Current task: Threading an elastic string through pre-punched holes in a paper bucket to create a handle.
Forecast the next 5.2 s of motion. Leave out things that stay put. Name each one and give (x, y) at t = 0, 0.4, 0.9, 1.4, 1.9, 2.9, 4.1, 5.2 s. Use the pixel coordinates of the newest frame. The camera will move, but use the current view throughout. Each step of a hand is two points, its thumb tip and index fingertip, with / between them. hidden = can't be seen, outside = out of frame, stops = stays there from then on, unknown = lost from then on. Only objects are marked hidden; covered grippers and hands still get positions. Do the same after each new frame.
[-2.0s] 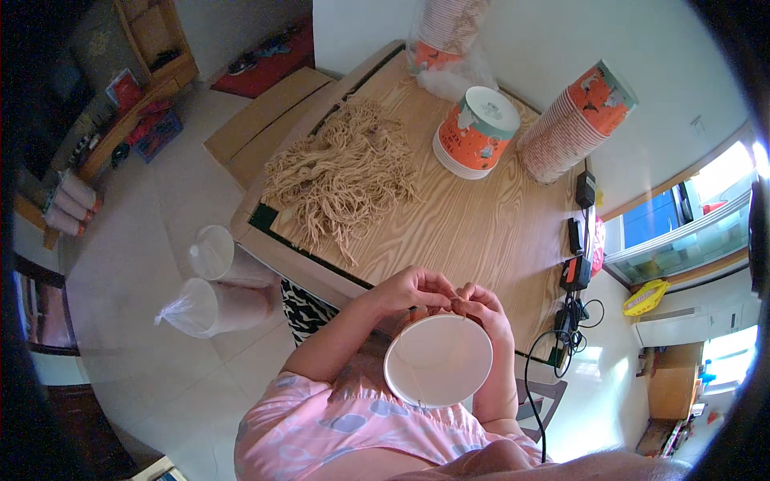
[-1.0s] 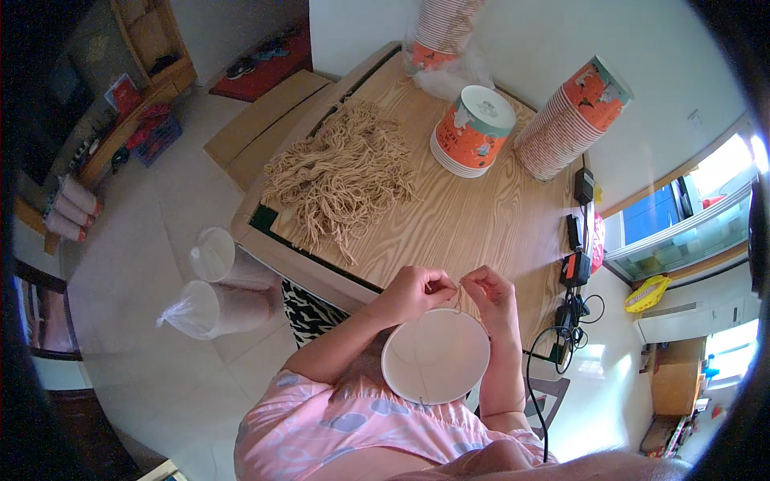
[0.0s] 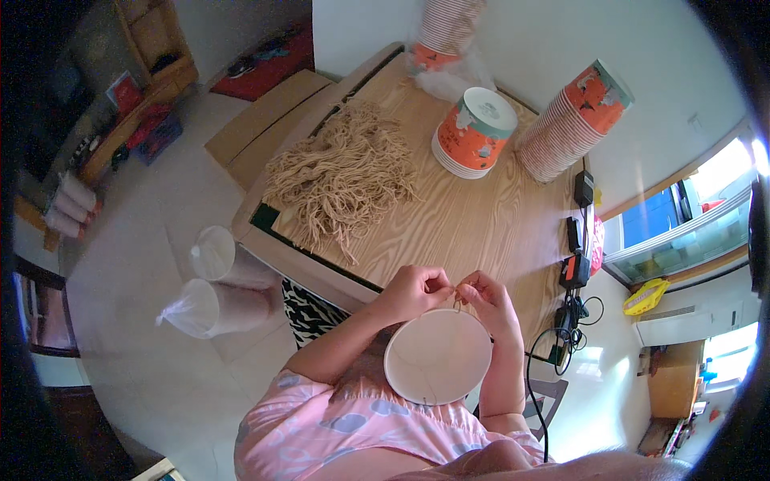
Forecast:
left hand: (449, 293)/(446, 293) (453, 289)/(449, 289) (446, 293)/(453, 280) (456, 288)/(461, 271) (452, 285)/(458, 269) (454, 300)/(454, 297) (459, 297)/(463, 293) (461, 284)/(461, 284)
right hand: (462, 288)/(459, 290) (460, 293)/(459, 296) (455, 309)/(457, 312) (462, 297)/(464, 304) (466, 295)/(468, 301) (464, 299)/(468, 305) (460, 301)/(458, 304) (462, 299)/(460, 302)

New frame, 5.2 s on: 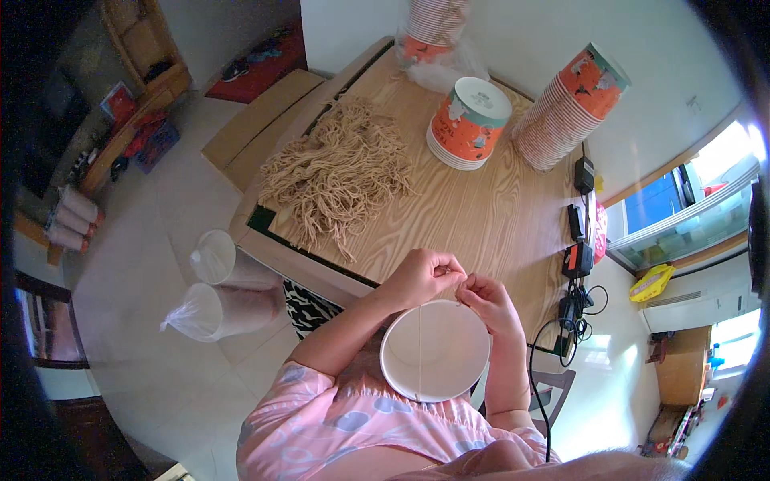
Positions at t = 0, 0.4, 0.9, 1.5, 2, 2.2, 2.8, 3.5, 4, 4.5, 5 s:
orange paper bucket: (434, 351) (434, 353) (431, 358) (429, 351) (434, 340) (442, 337) (460, 268) (433, 273) (443, 263) (445, 234) (405, 246)
beige elastic string: (420, 331) (419, 331) (416, 334) (407, 335) (457, 280) (456, 283) (458, 270) (463, 241) (460, 263) (439, 238) (434, 238)
left hand: (459, 277)/(459, 278) (458, 274)/(457, 274) (458, 295)/(457, 291) (461, 283)/(459, 282) (458, 283)/(460, 279) (438, 279)/(438, 275) (471, 273)/(468, 272) (472, 190)/(473, 194) (479, 205)/(481, 204) (446, 178)/(458, 185) (455, 204)/(459, 206)
right hand: (461, 292)/(459, 296) (459, 299)/(460, 302) (455, 309)/(452, 310) (459, 299)/(459, 300) (471, 290)/(473, 293) (480, 286)/(482, 291) (493, 287)/(490, 290) (489, 288)/(487, 291) (463, 296)/(471, 269) (442, 281)/(451, 268) (437, 269)/(440, 268)

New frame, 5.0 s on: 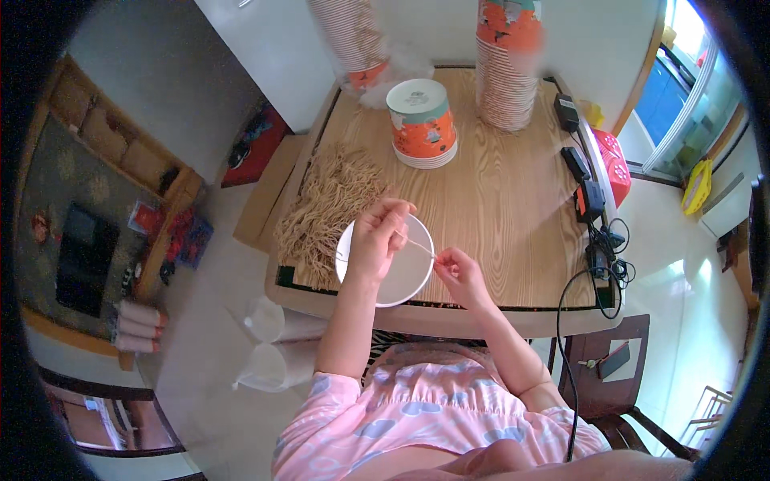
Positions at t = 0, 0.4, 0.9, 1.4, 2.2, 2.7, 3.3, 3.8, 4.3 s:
orange paper bucket: (386, 257) (384, 256) (387, 256) (386, 268) (387, 270) (398, 264) (386, 251) (393, 258) (407, 215)
beige elastic string: (410, 242) (416, 246) (398, 245) (409, 243) (428, 257) (419, 245) (371, 208) (380, 208) hidden
left hand: (399, 207)/(407, 207) (419, 253)/(418, 242) (383, 230)/(387, 227) (401, 255)/(401, 237) (420, 256)/(426, 250) (401, 247)/(400, 245) (359, 223)/(352, 212) (369, 226)/(366, 218) (412, 234)/(409, 224)
right hand: (436, 267)/(438, 265) (438, 263)/(439, 259) (435, 263)/(438, 261) (435, 260)/(438, 259) (439, 265)/(442, 262) (448, 255)/(450, 252) (413, 198)/(408, 199) (401, 199)/(399, 199) (436, 167)/(414, 152)

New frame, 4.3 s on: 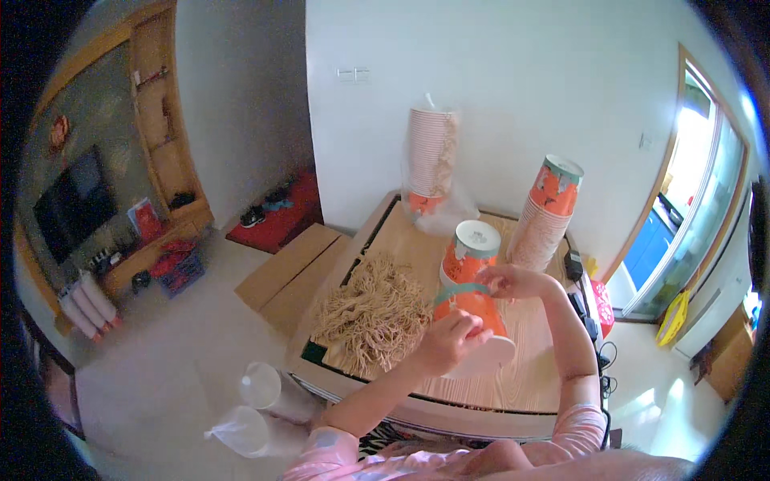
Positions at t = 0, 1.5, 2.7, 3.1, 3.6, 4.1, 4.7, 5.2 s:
orange paper bucket: (473, 325) (573, 158) (561, 177) (560, 180) stops
left hand: (482, 338)/(485, 329) (489, 323)/(482, 310) (489, 323)/(482, 309) (489, 323)/(482, 310) (489, 323)/(482, 309) (488, 322)/(481, 309) (486, 313)/(477, 303) (485, 313)/(479, 303)
right hand: (496, 294)/(482, 279) (603, 153)/(598, 144) (593, 168)/(587, 163) (592, 171)/(585, 166) (591, 178)/(584, 169) (582, 205)/(582, 170) (488, 237)/(490, 229) (482, 256)/(483, 250)

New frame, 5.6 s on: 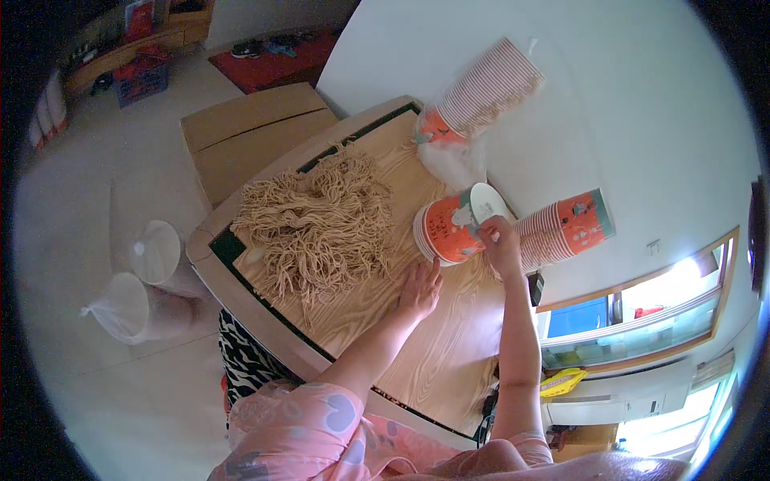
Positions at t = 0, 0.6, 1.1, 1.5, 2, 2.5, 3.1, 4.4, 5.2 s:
orange paper bucket: (463, 222) (522, 244) (413, 368) (416, 358) (413, 335) (415, 337) (436, 349) stops
beige elastic string: hidden hidden hidden hidden hidden hidden (347, 344) (386, 402) (400, 402)
left hand: (437, 291)/(437, 274) (431, 283)/(432, 268) (399, 393)/(402, 341) (395, 350)/(398, 323) (346, 299)/(345, 294) (341, 210)/(338, 208) (351, 332)/(345, 330) (380, 412)/(386, 408) (394, 402)/(406, 392)
right hand: (483, 236)/(484, 230) (548, 293)/(545, 274) (421, 361)/(415, 347) (422, 365)/(423, 352) (408, 382)/(417, 373) (411, 380)/(416, 373) (409, 404)/(413, 401) (387, 421)/(398, 399) (402, 410)/(405, 408)

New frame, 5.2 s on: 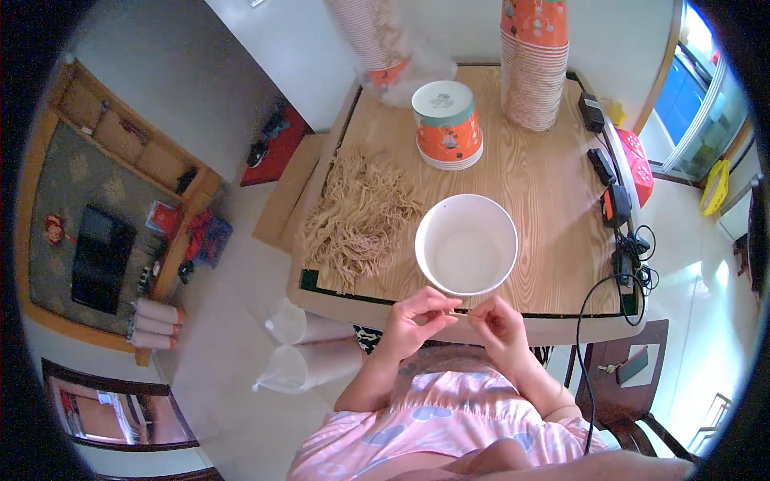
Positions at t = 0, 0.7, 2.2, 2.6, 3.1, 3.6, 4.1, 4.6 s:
orange paper bucket: (466, 245) (462, 243) (490, 310) (483, 316) (488, 313) (494, 267) (488, 265) (483, 276)
beige elastic string: (461, 314) (490, 328) (451, 289) (450, 290) (446, 286) (444, 288) (441, 291) (423, 298)
left hand: (452, 317)/(455, 302) (432, 212)/(426, 202) (449, 286)/(456, 266) (441, 283)/(454, 271) (440, 283)/(442, 279) (433, 254)/(440, 258) (435, 261)/(439, 262) (437, 232)/(440, 234)
right hand: (473, 321)/(475, 317) (471, 281)/(474, 279) (462, 285)/(459, 285) (456, 289)/(451, 287) (454, 288)/(450, 288) (440, 327)/(445, 320) (438, 342)/(447, 332) (524, 254)/(520, 241)

